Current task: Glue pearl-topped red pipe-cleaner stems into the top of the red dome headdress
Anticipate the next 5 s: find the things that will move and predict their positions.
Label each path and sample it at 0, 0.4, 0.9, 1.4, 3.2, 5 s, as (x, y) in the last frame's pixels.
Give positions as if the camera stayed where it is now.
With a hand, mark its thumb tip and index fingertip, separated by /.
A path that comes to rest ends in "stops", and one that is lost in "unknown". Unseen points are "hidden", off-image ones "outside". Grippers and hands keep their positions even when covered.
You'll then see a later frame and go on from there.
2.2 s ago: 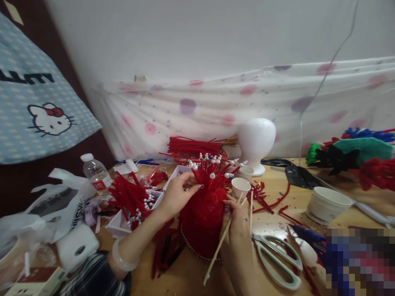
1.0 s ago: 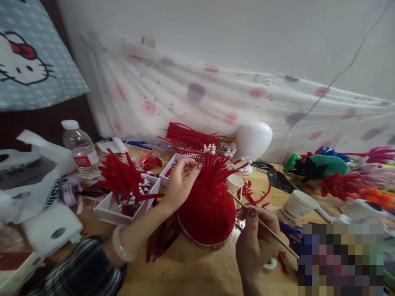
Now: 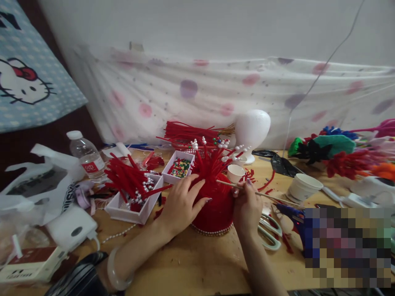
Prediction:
wooden stick: (254, 192) (253, 194) (253, 195) (251, 193) (246, 202) (246, 202)
blue hot glue gun: (302, 222) (302, 222) (302, 222) (302, 222) (337, 223) (228, 176)
left hand: (206, 196)/(205, 182) (205, 199)/(208, 185) (208, 200)/(212, 194) (210, 201)/(210, 188) (194, 166)/(195, 166) (189, 164)/(189, 162)
right hand: (246, 181)/(240, 186) (248, 184)/(242, 188) (247, 184)/(240, 189) (246, 184)/(239, 189) (307, 216)/(302, 209) (215, 180)/(225, 184)

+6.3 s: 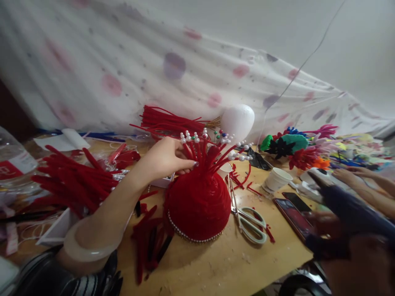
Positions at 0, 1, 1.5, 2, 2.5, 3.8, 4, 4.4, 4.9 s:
wooden stick: (235, 201) (235, 201) (248, 209) (262, 228) (229, 232) (244, 228) (245, 228) (246, 225) (245, 228)
blue hot glue gun: (346, 210) (305, 216) stops
left hand: (196, 165)/(196, 164) (198, 161)/(196, 161) (200, 160)/(199, 158) (201, 159)/(196, 159) (201, 158)/(198, 160) (203, 160)/(199, 162) stops
right hand: (337, 222)/(307, 219) (241, 202)/(237, 202) (252, 204)/(240, 199) (285, 244)/(269, 252) (218, 211)/(211, 210) (224, 206)/(218, 204) (225, 206)/(219, 205) (225, 204)/(219, 203) (227, 203)/(220, 203)

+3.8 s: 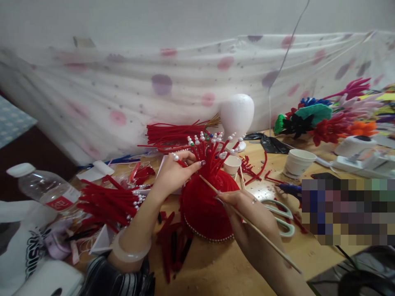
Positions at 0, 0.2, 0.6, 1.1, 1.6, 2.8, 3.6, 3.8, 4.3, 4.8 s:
wooden stick: (247, 222) (247, 222) (249, 218) (248, 222) (252, 218) (250, 224) (248, 224) (254, 217) (251, 214) (245, 220)
pearl-topped red pipe-cleaner stem: (184, 164) (184, 163) (183, 163) (183, 165) (185, 160) (187, 157) (187, 159) (187, 154) (188, 157) (189, 159)

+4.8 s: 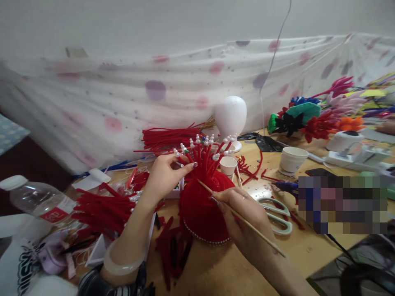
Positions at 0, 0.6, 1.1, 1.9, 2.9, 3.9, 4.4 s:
wooden stick: (241, 218) (245, 221) (246, 210) (258, 217) (251, 198) (251, 204) (254, 208)
pearl-topped red pipe-cleaner stem: (184, 160) (183, 161) (182, 157) (180, 159) (185, 160) (177, 164) (179, 160)
left hand: (194, 163)/(189, 166) (193, 162)/(188, 168) (192, 162)/(191, 163) (191, 160)/(188, 163) (196, 167)/(196, 167) (186, 173)/(188, 170) (189, 167)/(188, 168)
right hand: (222, 196)/(214, 200) (224, 197)/(218, 200) (221, 196)/(215, 197) (249, 217)/(241, 213) (258, 216)/(244, 203) (254, 212)/(241, 209) (257, 220)/(243, 214)

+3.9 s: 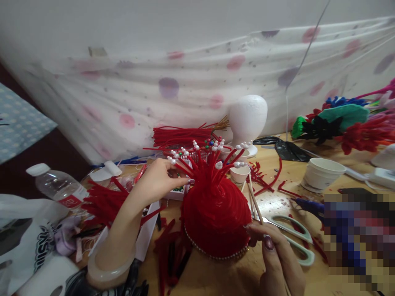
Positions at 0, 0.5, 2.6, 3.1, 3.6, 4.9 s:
wooden stick: (262, 226) (265, 233) hidden hidden (256, 228) (255, 238)
pearl-topped red pipe-cleaner stem: (181, 169) (184, 165) (194, 169) (195, 167) stops
left hand: (190, 180)/(193, 176) (194, 174)/(194, 174) (201, 178)/(206, 175) (200, 177)/(202, 181) (199, 183)/(198, 186) (199, 184)/(203, 190)
right hand: (264, 237)/(249, 230) (268, 248)/(250, 237) unknown

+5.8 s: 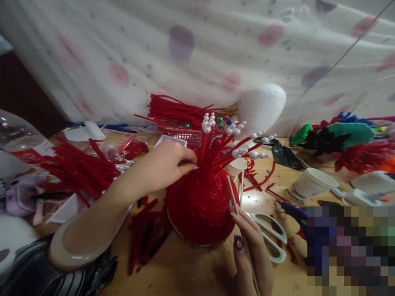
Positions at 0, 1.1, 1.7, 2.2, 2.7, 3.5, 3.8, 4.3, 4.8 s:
wooden stick: (242, 230) (239, 238) (233, 226) (229, 242) (256, 242) (246, 235) (241, 235) (239, 238) (239, 231)
left hand: (194, 167)/(199, 172) (197, 164)/(202, 166) (196, 163)/(198, 168) (198, 165)/(196, 168) (197, 164)/(201, 167) (197, 165)/(196, 172) (197, 165)/(197, 172) (191, 171)/(195, 173) (166, 159)/(186, 158)
right hand: (238, 239)/(230, 216) (223, 206)/(216, 223) (228, 193)/(215, 212) (218, 207)/(209, 224) (254, 228)/(235, 217) (238, 217)/(233, 199) (231, 215)/(225, 197) (229, 218)/(224, 199) (229, 217)/(224, 198)

